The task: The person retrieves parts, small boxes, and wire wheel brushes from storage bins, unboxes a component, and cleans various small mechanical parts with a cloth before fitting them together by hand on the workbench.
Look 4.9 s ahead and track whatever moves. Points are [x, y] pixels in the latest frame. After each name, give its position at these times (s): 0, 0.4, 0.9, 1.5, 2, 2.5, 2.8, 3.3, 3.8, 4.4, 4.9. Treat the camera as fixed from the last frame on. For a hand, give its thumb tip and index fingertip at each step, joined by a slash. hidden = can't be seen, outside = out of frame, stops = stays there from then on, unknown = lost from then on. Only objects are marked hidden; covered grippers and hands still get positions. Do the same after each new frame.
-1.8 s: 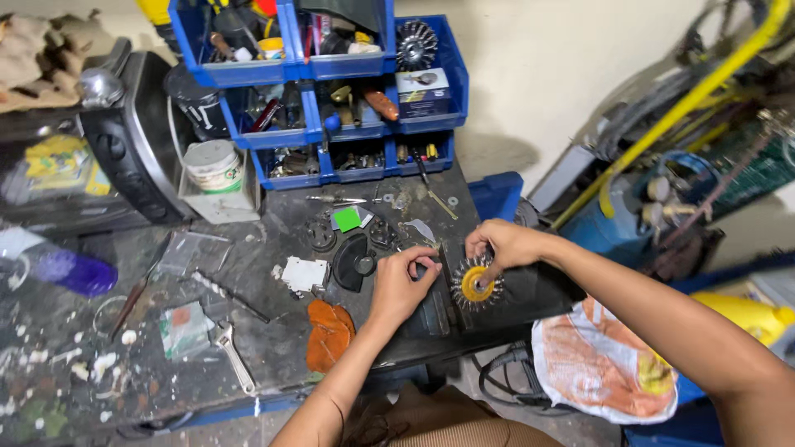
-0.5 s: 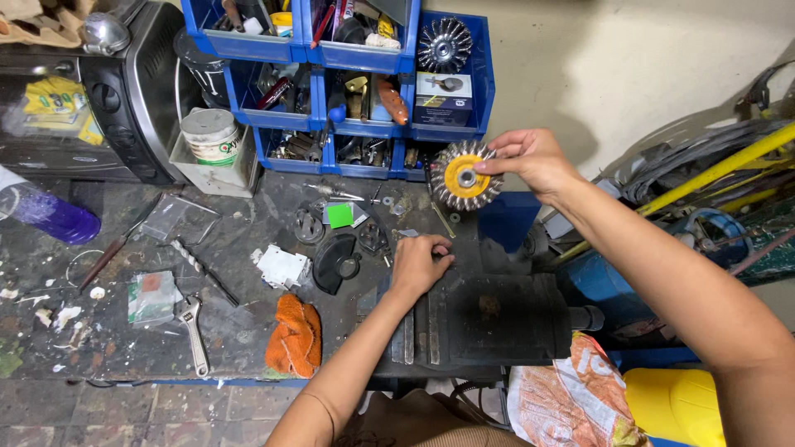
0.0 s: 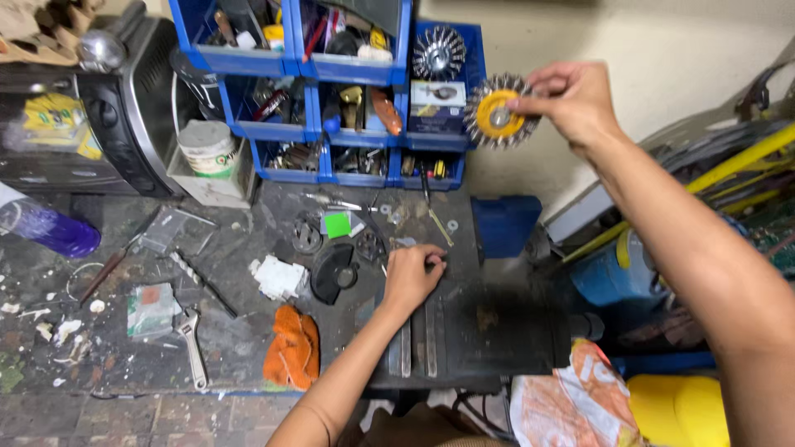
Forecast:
yellow wire wheel brush: [501, 114] [449, 48] [431, 69] [436, 75] [434, 75] [434, 69] stops
left hand: [442, 265]/[441, 253] [426, 259]/[424, 249] [404, 251]/[401, 241] [402, 250]/[399, 240] [374, 247]/[373, 234] [321, 253]/[317, 243] [310, 269]/[305, 260] [261, 322]/[254, 314] [241, 340]/[235, 333] [236, 340]/[232, 333] [258, 336]/[257, 329]
right hand: [519, 107]/[526, 90] [450, 42]/[458, 20] [441, 68]/[441, 51] [441, 69]/[440, 51] [446, 63]/[442, 38] [449, 53]/[452, 42] [445, 151]/[446, 151] [397, 249]/[400, 237] [355, 282]/[358, 273] [285, 316]/[287, 287] [318, 318]/[325, 299]

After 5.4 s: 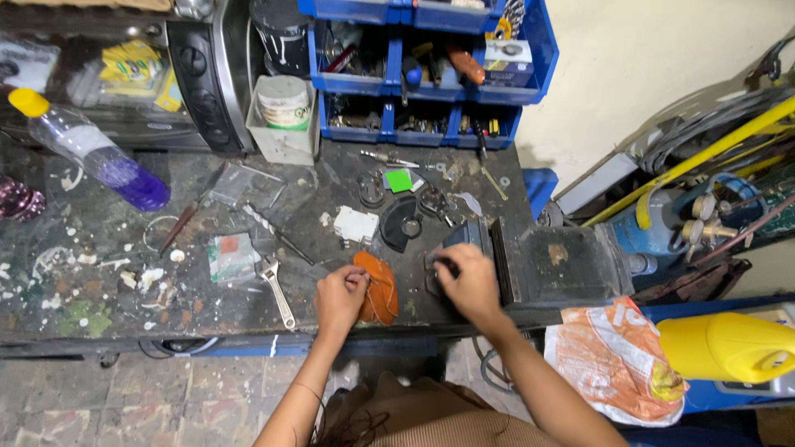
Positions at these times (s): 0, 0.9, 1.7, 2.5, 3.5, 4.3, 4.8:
small blue and white box: [507, 62] [490, 64] [503, 43] [497, 44] [505, 53] stops
flat black wrench: hidden hidden hidden hidden [464, 198] [433, 180] [468, 213]
left hand: [366, 275]/[360, 270] [364, 272]/[356, 269] [365, 259]/[357, 256] [373, 252]/[366, 250] [373, 269]/[366, 267] [384, 278]/[376, 276] [444, 218]/[443, 211]
right hand: [438, 264]/[440, 255] [499, 72]/[498, 61] [498, 54]/[494, 49] [496, 52]/[496, 47] [458, 191]/[459, 187] [431, 186]/[436, 182] [473, 216]/[468, 224]

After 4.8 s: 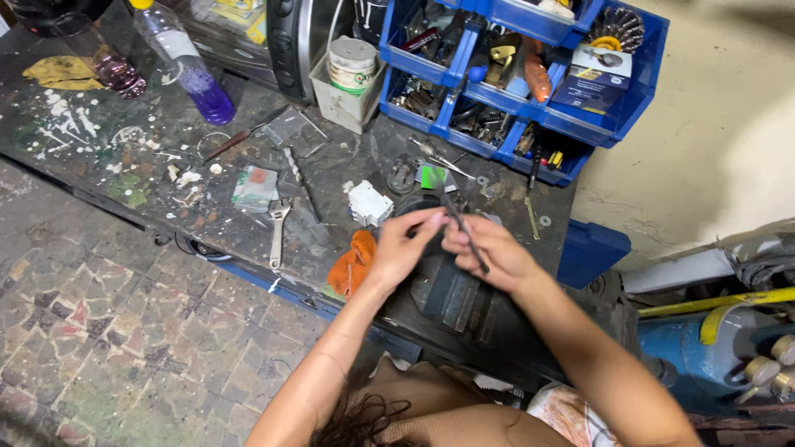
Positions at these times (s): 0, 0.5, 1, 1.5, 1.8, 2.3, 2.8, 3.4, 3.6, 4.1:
orange cloth: [352, 264] [352, 264] [352, 264] [352, 264] [358, 265] [360, 261] [366, 258] [371, 261] [362, 258] [364, 253]
flat black wrench: [461, 223] [395, 217] [372, 280] [383, 269] [366, 253] [364, 252] [364, 260] [508, 227] [564, 214] [572, 181]
left hand: [436, 218]/[442, 212] [391, 215]/[391, 219] [331, 250]/[330, 247] [342, 265]/[339, 263] [344, 263]/[342, 262] [344, 264]/[342, 262] [361, 289]/[364, 278] [358, 285]/[366, 271] [362, 275]/[366, 262] [364, 252]/[369, 236]
right hand: [465, 228]/[457, 233] [404, 252]/[396, 258] [379, 297]/[376, 311] [386, 301]/[389, 296] [378, 303]/[382, 270] [379, 293]/[382, 269] [378, 293]/[387, 289] [502, 304]/[502, 318] [571, 241]/[576, 248] [584, 188]/[583, 189]

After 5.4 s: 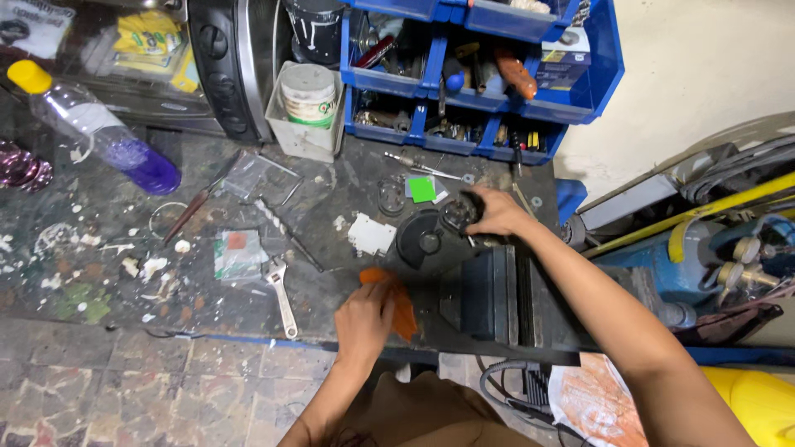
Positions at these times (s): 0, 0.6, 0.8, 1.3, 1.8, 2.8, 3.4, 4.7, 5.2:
orange cloth: [393, 302] [384, 312] [375, 300] [375, 300] [377, 302] [372, 314] [372, 310] [402, 316] [405, 316]
dark round metal part with shaft: [461, 212] [423, 255] [390, 306] [390, 320] [367, 315] [390, 315] [381, 307] [574, 89] [580, 28]
left hand: [388, 297]/[387, 280] [354, 325]/[350, 316] [378, 334]/[368, 312] [373, 336]/[360, 305] [368, 327]/[350, 294] [392, 325]/[375, 292] [380, 317]/[369, 293] [405, 303]/[391, 291] [410, 301]/[393, 292]
right hand: [467, 230]/[466, 188] [429, 274]/[427, 238] [392, 323]/[389, 284] [394, 323]/[391, 304] [388, 309]/[416, 293] [410, 309]/[411, 307] [378, 313]/[391, 306] [595, 75]/[561, 73] [601, 32]/[577, 15]

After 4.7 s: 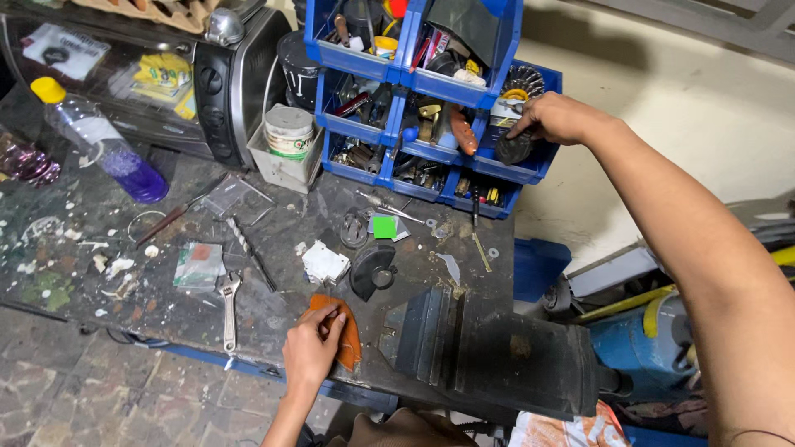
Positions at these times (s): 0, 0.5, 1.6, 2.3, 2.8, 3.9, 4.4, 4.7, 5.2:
orange cloth: [338, 329] [339, 329] [332, 328] [335, 334] [333, 333] [311, 325] [310, 303] [299, 317] [306, 352]
small blue and white box: [503, 123] [503, 123] [515, 111] [493, 124] [504, 130] stops
dark round metal part with shaft: [514, 147] [521, 99] hidden hidden hidden hidden hidden hidden hidden
dark round metal part with green face: [355, 228] [355, 228] [355, 228] [355, 228] [352, 233] [315, 326] [316, 323] [312, 335] [300, 327]
left hand: [342, 317]/[333, 305] [346, 316]/[335, 307] [340, 320]/[330, 310] [338, 315]/[330, 305] [321, 317]/[314, 306] [294, 327]/[291, 317] [290, 312]/[306, 321] [275, 310]/[289, 323] [275, 316]/[299, 340]
right hand: [537, 138]/[507, 134] [543, 103]/[523, 89] [484, 124]/[490, 93] [505, 127]/[509, 106] [351, 248]/[363, 228] [316, 343]/[326, 323] [341, 331]/[334, 324] [338, 332]/[325, 325] [321, 306]/[311, 311]

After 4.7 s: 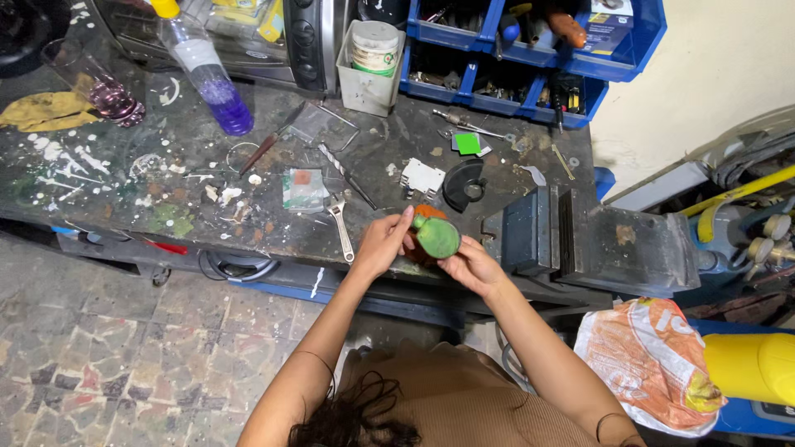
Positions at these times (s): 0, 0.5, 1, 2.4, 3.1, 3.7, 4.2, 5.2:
orange cloth: [426, 220] [436, 251] [438, 230] [449, 219] [457, 188] [445, 235] [442, 237] [465, 223]
dark round metal part with green face: [436, 237] [422, 232] [403, 214] [421, 193] [429, 204] [423, 197] [432, 194] [570, 111]
left hand: [410, 211]/[411, 229] [405, 219]/[424, 243] [411, 226]/[400, 205] [430, 209]/[402, 186] [439, 221]/[424, 182] [423, 201]/[410, 195] [436, 207]/[416, 184] [530, 114]/[542, 119]
right hand: [451, 237]/[436, 233] [435, 214]/[420, 222] [449, 219]/[455, 217] [446, 211]/[453, 200] [437, 191]/[450, 181] [458, 219]/[450, 214] [456, 216]/[447, 205] [586, 100]/[583, 97]

